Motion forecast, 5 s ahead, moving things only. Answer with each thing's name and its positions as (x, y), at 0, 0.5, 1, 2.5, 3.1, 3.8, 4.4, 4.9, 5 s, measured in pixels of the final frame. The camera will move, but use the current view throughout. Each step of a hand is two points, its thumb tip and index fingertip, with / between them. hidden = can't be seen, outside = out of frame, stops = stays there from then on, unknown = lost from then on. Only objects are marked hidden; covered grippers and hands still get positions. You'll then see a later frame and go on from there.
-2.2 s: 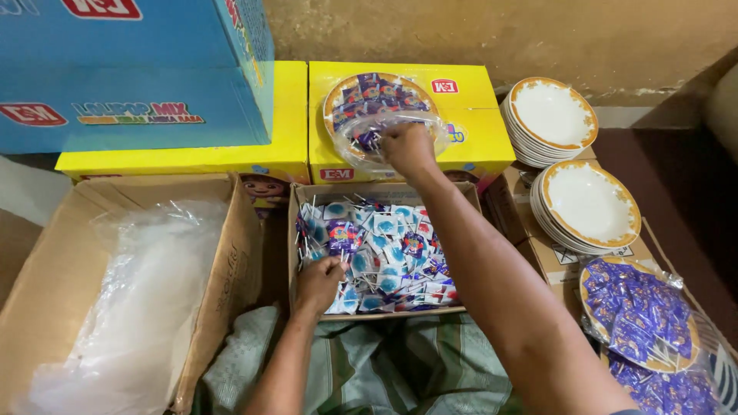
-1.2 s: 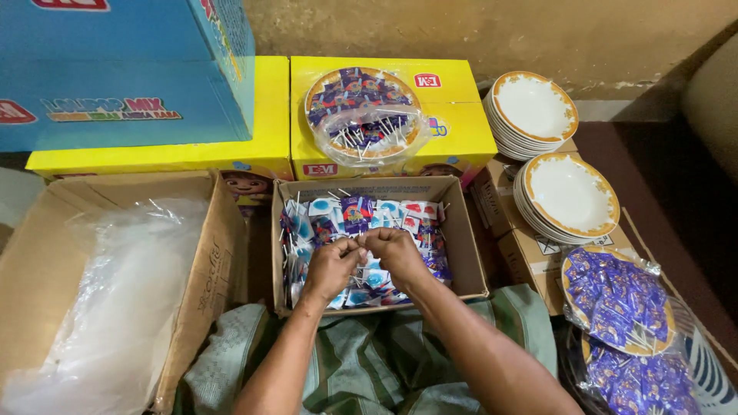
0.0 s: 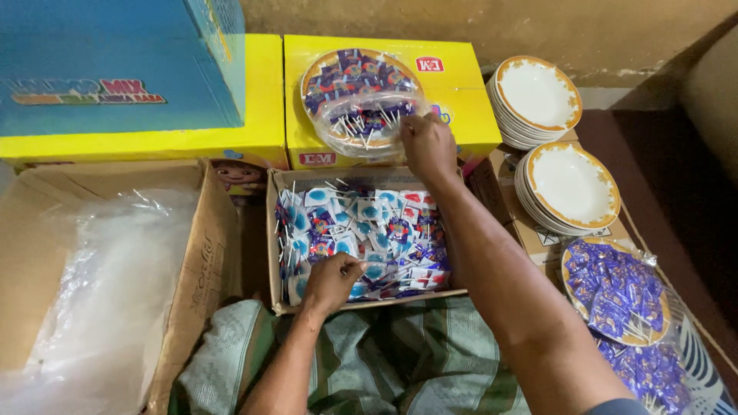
left hand: (365, 264)/(359, 265) (329, 251)/(328, 247) (339, 260)/(339, 261) (337, 269)/(342, 271) (345, 268)/(347, 267) (349, 248)/(347, 249) (341, 267)/(337, 256) (335, 263)/(335, 253) (334, 258)/(335, 250)
right hand: (402, 129)/(402, 125) (398, 243)/(396, 241) (399, 243)/(394, 243) (391, 249)/(385, 229) (380, 269)/(375, 259) (370, 268)/(360, 250) (376, 263)/(362, 252) (388, 251)/(390, 227) (391, 251)/(392, 240)

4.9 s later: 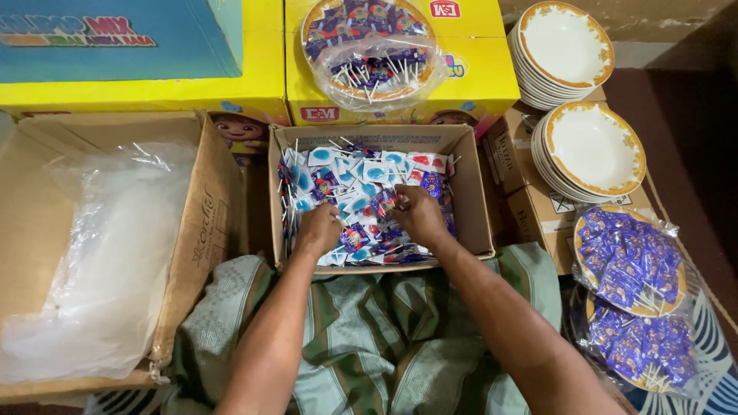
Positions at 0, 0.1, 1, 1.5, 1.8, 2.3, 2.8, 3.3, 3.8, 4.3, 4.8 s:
bunch of purple lollipops: (385, 203) (387, 204) (355, 197) (329, 189) (346, 204) (330, 186) (316, 180) stops
left hand: (338, 225)/(339, 215) (337, 220)/(339, 213) (351, 205)/(346, 198) (327, 197)/(328, 199) (336, 207)/(338, 207) (334, 198)/(329, 196) (322, 192)/(319, 190) (322, 193)/(319, 190) (324, 194)/(321, 191) (323, 194)/(319, 192) (316, 190)/(313, 190)
right hand: (392, 214)/(395, 190) (395, 214)/(397, 204) (357, 206)/(363, 204) (358, 240)/(363, 228) (359, 205)/(358, 201) (356, 191)/(353, 193) (360, 217)/(364, 216) (385, 196)/(383, 207) (392, 194)/(391, 206) (394, 189)/(393, 201) (382, 207)/(381, 203)

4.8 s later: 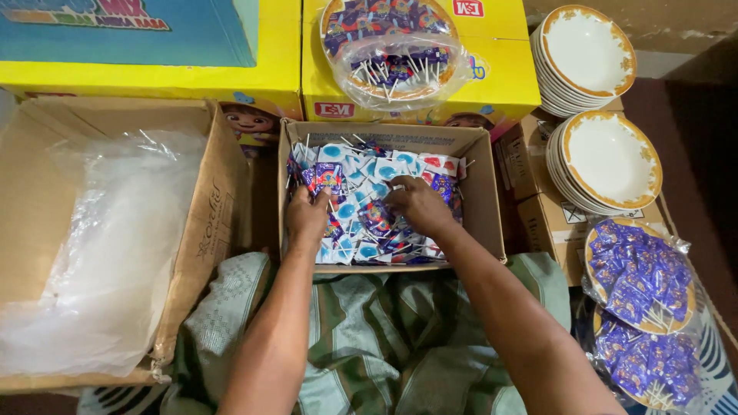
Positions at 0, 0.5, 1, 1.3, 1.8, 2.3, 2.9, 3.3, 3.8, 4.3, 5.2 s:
bunch of purple lollipops: (325, 181) (327, 180) (349, 177) (350, 182) (356, 178) (410, 78) (398, 58) (394, 70) (388, 63) (388, 63) hidden
left hand: (327, 190)/(324, 190) (332, 190)/(328, 191) (349, 190)/(344, 189) (354, 197)/(346, 189) (364, 191)/(360, 188) (406, 105)/(404, 105) (385, 79)/(377, 78) (375, 102)/(369, 88) (357, 82)/(340, 72) (339, 88)/(329, 75) (343, 225)/(337, 211)
right hand: (394, 210)/(392, 206) (401, 209)/(405, 212) (369, 204)/(370, 208) (365, 207)/(363, 210) (374, 203)/(370, 207) (418, 112)/(412, 112) (410, 86)/(402, 97) (422, 94)/(417, 94) (409, 82)/(413, 84) (380, 92)/(390, 68) (369, 215)/(360, 198)

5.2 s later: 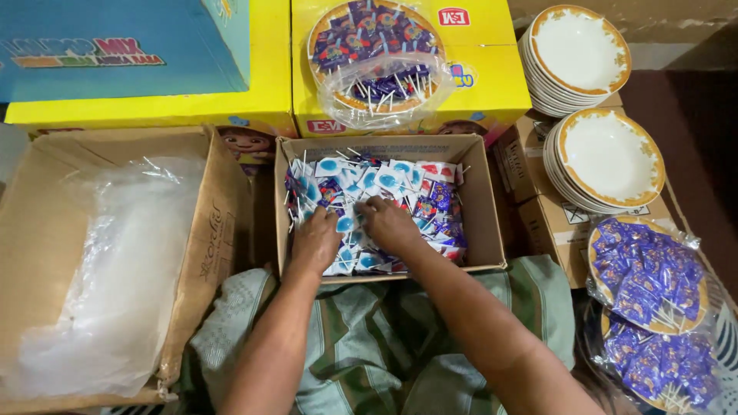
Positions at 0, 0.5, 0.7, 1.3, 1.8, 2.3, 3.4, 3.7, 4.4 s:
bunch of purple lollipops: hidden hidden (387, 186) (372, 194) (386, 193) (387, 199) (389, 200) (389, 200) (397, 192)
left hand: (341, 235)/(335, 222) (335, 226)/(333, 210) (344, 225)/(344, 208) (332, 222)/(323, 214) (342, 234)/(342, 237) (349, 241)/(350, 241) (333, 216)/(329, 212) (341, 243)/(343, 246) (360, 218)/(360, 221)
right hand: (366, 225)/(357, 208) (389, 219)/(385, 218) (396, 209)/(394, 212) (380, 222)/(384, 217) (395, 215)/(397, 214) (397, 218)/(399, 217) (399, 220)/(401, 218) (400, 220)/(401, 218) (404, 216)/(404, 214)

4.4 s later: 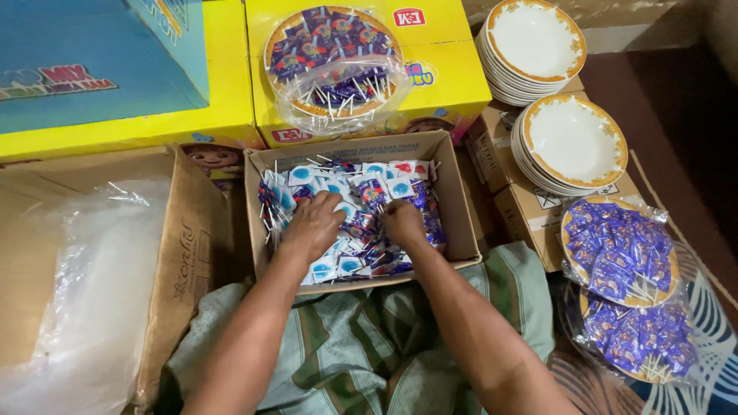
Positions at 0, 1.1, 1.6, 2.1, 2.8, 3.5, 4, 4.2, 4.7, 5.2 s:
bunch of purple lollipops: (371, 193) (371, 184) (379, 191) (373, 195) (385, 177) (371, 194) (376, 173) (381, 127) (354, 80) (348, 90)
bunch of purple lollipops: hidden (304, 202) (309, 203) (311, 202) (310, 198) (311, 194) (325, 172) (334, 128) (311, 92) (317, 97)
left hand: (336, 222)/(336, 224) (315, 232)/(316, 229) (306, 229)/(305, 227) (307, 227)/(307, 226) (307, 222)/(306, 221) (311, 219)/(310, 220) (322, 201)/(322, 202) (333, 164)/(333, 164) (307, 116)/(302, 119) (331, 132)/(336, 115)
right hand: (381, 216)/(381, 214) (375, 209)/(377, 210) (393, 209)/(396, 208) (385, 218)/(381, 218) (391, 200)/(394, 199) (376, 214)/(382, 212) (385, 199)/(388, 207) (386, 164)/(389, 173) (365, 97)/(366, 103) (362, 112)/(348, 105)

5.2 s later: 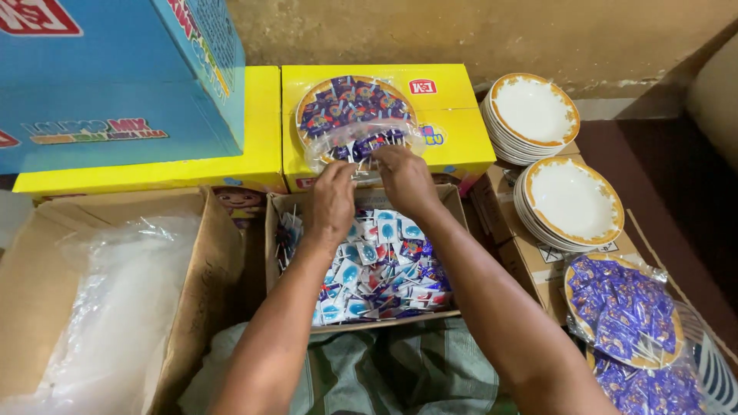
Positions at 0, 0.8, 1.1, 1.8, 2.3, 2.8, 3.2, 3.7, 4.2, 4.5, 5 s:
bunch of purple lollipops: hidden hidden hidden (391, 247) (393, 249) (390, 248) (392, 247) (406, 214) (377, 153) (365, 147) (358, 146)
purple lollipop: hidden hidden hidden hidden hidden hidden hidden (356, 222) (336, 161) (337, 151) (339, 152)
left hand: (353, 182)/(358, 167) (359, 213)/(355, 191) (329, 264)/(325, 260) (332, 275)/(328, 270) (327, 281)/(329, 274) (330, 273)/(325, 271) (327, 280)/(334, 279) (347, 253)/(347, 252) (343, 189)/(342, 192) (349, 168)/(344, 171) (355, 177)/(351, 170)
right hand: (382, 166)/(370, 159) (417, 194)/(400, 180) (411, 241)/(407, 228) (403, 255)/(401, 252) (406, 264)/(405, 261) (406, 264)/(404, 259) (406, 264)/(404, 261) (416, 239)/(415, 238) (400, 176)/(401, 179) (388, 157)/(386, 158) (377, 172)/(356, 162)

